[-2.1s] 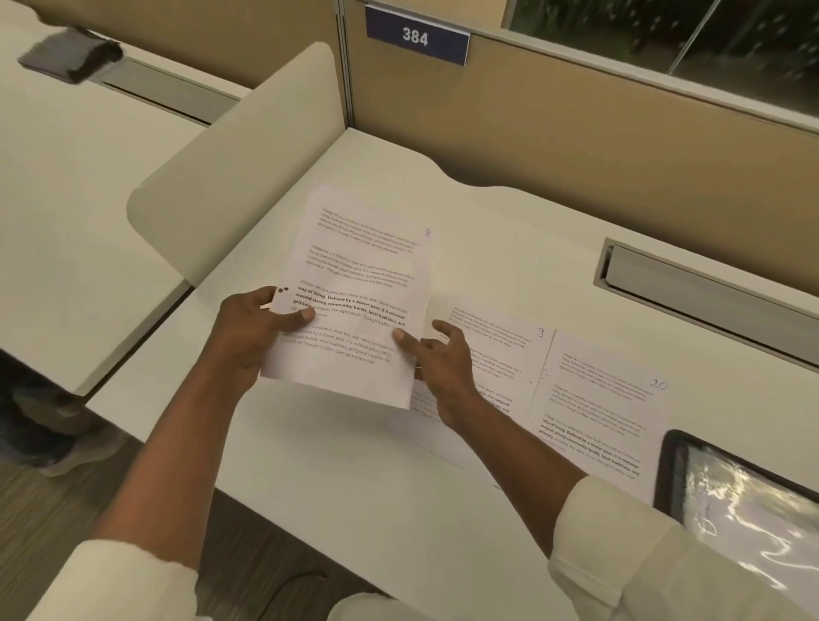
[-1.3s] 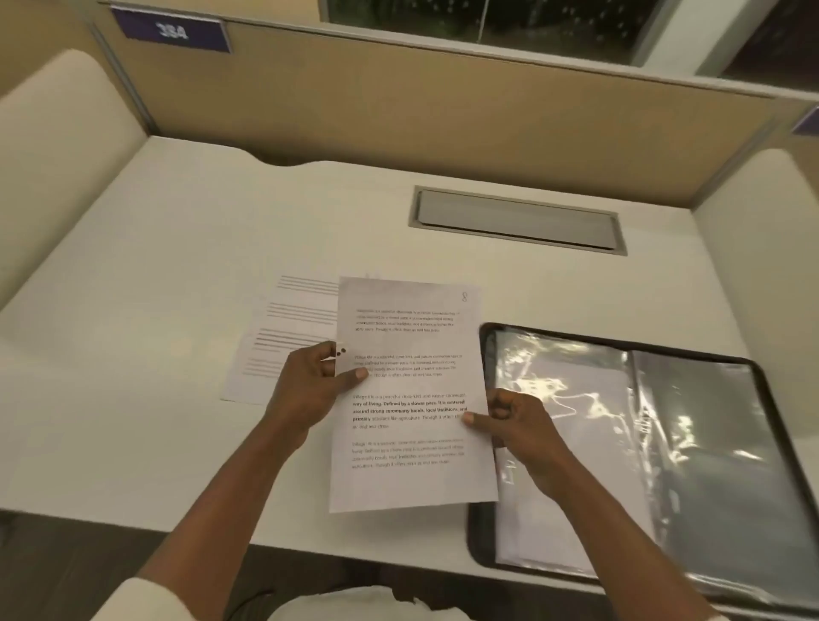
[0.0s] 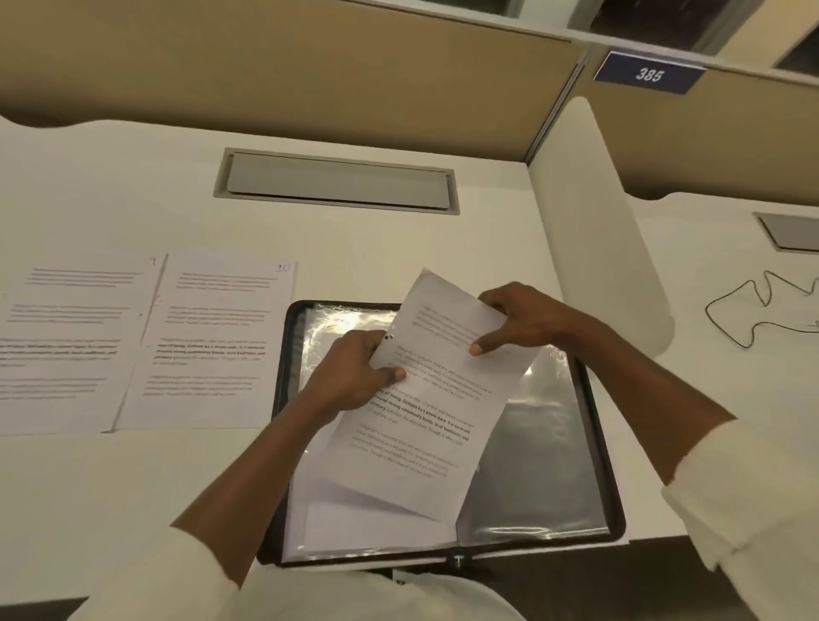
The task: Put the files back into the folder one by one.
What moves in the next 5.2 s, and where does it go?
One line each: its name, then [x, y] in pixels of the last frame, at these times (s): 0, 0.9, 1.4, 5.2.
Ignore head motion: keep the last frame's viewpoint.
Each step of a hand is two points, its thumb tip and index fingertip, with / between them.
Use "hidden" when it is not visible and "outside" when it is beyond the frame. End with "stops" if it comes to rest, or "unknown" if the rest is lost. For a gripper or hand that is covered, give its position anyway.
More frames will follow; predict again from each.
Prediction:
printed sheet numbered 8: [429, 391] [516, 288] [530, 249] hidden
left hand: [404, 370]/[405, 354] [506, 402]/[483, 388] [585, 365]/[520, 353] unknown
right hand: [472, 352]/[478, 332] [517, 239]/[521, 226] [541, 198]/[536, 182] unknown

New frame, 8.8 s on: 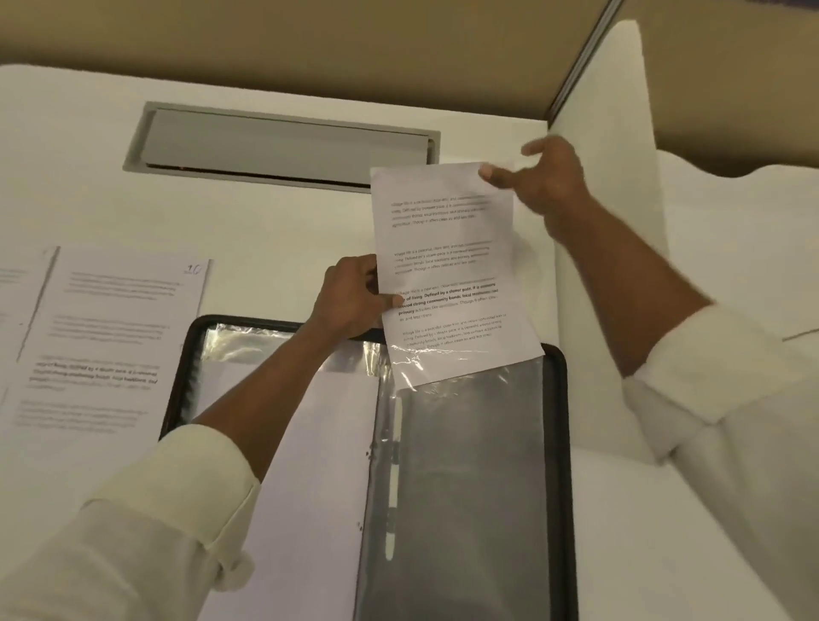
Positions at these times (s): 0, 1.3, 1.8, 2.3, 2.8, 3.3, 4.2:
printed sheet numbered 8: [450, 271] [447, 261] [471, 324] [471, 364] [468, 388] [468, 393] [459, 443]
left hand: [400, 304]/[398, 270] [401, 293]/[402, 259] [424, 319]/[413, 290] [414, 325]/[408, 304] [411, 315]/[399, 293] [398, 313]/[401, 295] [408, 386]/[379, 334]
right hand: [479, 167]/[523, 154] [514, 342]/[531, 318] [520, 314]/[536, 293] [523, 295]/[549, 272] [508, 295]/[535, 267] [491, 292]/[476, 278] [407, 367]/[416, 315]

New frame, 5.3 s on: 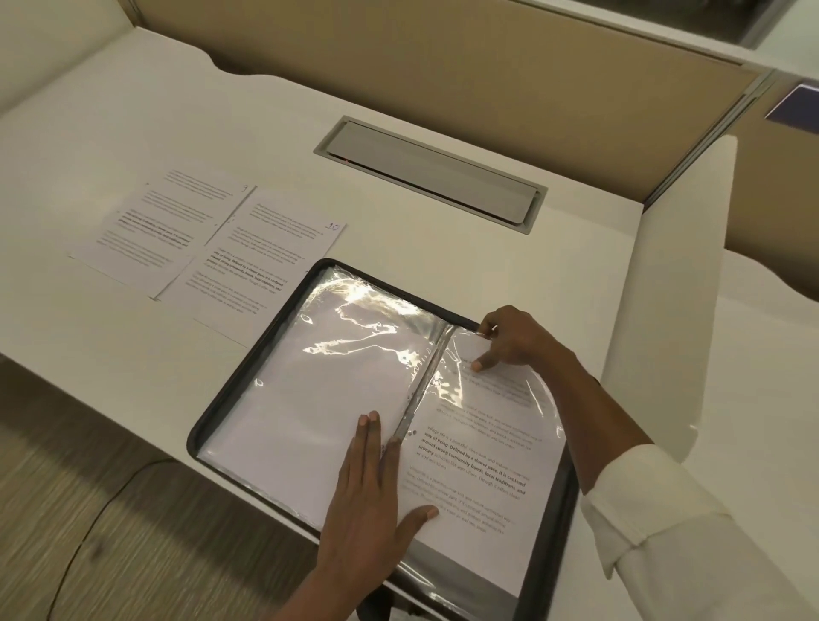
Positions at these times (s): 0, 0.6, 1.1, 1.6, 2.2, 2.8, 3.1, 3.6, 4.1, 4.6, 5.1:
printed sheet numbered 8: [476, 455] [470, 477] [467, 488] [470, 491] [463, 488] [452, 481] [386, 475] [315, 413] [328, 411] [331, 384] [331, 384]
clear plastic folder sleeve: [471, 467] [471, 467] [471, 467] [471, 467] [468, 473] [459, 468] [397, 446] [324, 399] [336, 396] [340, 370] [340, 370]
left hand: [438, 502]/[396, 436] [436, 514]/[391, 440] [436, 516]/[391, 441] [426, 489]/[393, 448] [425, 423]/[404, 404] [450, 417]/[428, 416] [424, 372]/[402, 374] [299, 349]/[281, 336] [295, 363]/[261, 352] [227, 346]/[213, 343] [134, 248]/[109, 253]
right hand: [468, 372]/[481, 343] [484, 379]/[493, 361] [492, 384]/[499, 370] [503, 389]/[526, 376] [518, 384]/[576, 352] [475, 459]/[483, 433] [376, 421]/[392, 386] [299, 460]/[334, 400] [334, 462]/[349, 405] [303, 408]/[314, 392] [178, 300]/[193, 292]

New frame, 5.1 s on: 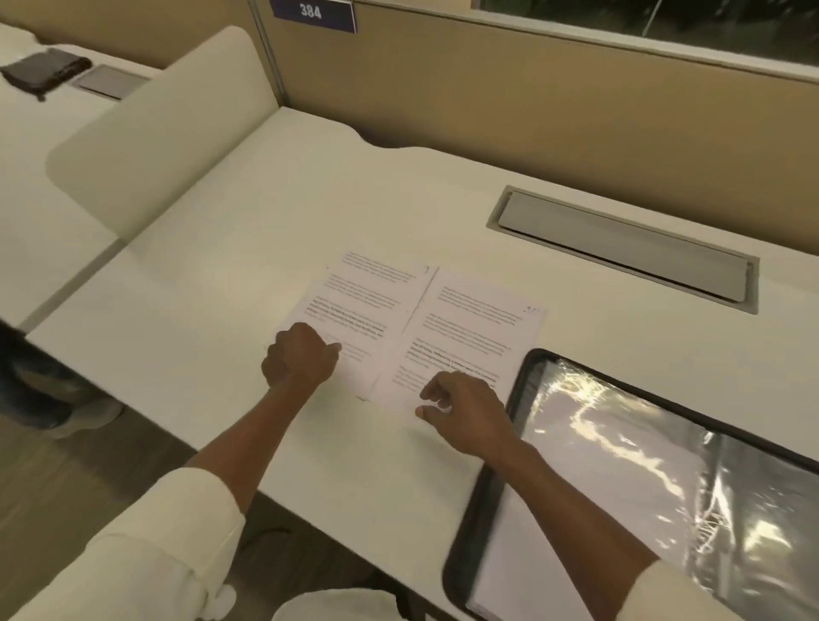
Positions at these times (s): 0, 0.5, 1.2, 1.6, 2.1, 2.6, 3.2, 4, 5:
printed sheet numbered 9: [352, 314] [351, 315] [348, 304] [347, 295] [410, 345] [556, 467] [716, 565] [764, 513] outside
left hand: [343, 345]/[315, 350] [318, 285]/[292, 290] [321, 289]/[315, 283] [302, 291]/[299, 285] [379, 301]/[373, 301] [521, 437]/[517, 420] [667, 530]/[665, 507] [716, 464]/[710, 449] outside
right hand: [415, 411]/[424, 399] [385, 311]/[416, 305] [386, 317]/[422, 305] [388, 307]/[402, 310] [465, 359]/[472, 362] [641, 501]/[644, 500] outside outside outside

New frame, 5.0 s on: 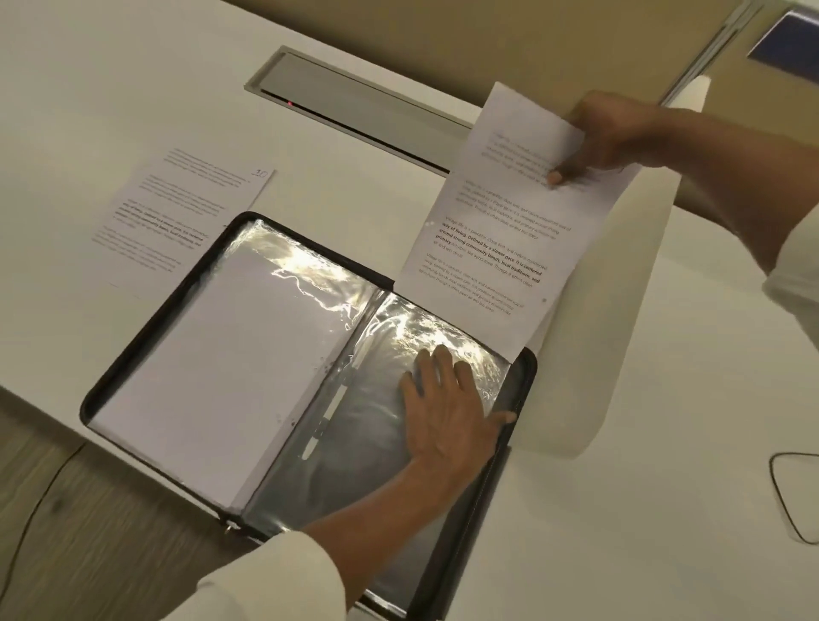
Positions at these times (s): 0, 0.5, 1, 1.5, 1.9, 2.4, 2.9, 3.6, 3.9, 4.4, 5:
printed sheet numbered 9: [512, 224] [525, 204] [533, 217] [525, 226] [473, 238] [459, 249] [464, 244] [454, 240] [451, 238] [455, 236] [454, 230]
left hand: [509, 404]/[454, 363] [465, 400]/[462, 396] [446, 365]/[448, 374] [469, 369]/[455, 385] [487, 387]/[469, 393] [488, 382]/[457, 374] [407, 251]/[384, 231] [403, 259]/[407, 234] [401, 262]/[407, 236] [403, 253]/[411, 231] [404, 247]/[413, 221]
right hand: [548, 190]/[574, 166] [561, 162]/[568, 141] [560, 171]/[552, 152] [647, 164]/[633, 148] [496, 194]/[487, 179] [479, 205]/[479, 192] [488, 200]/[485, 188] [501, 197]/[517, 164] [505, 238]/[521, 220] [509, 307]/[512, 294] [502, 311]/[508, 303]

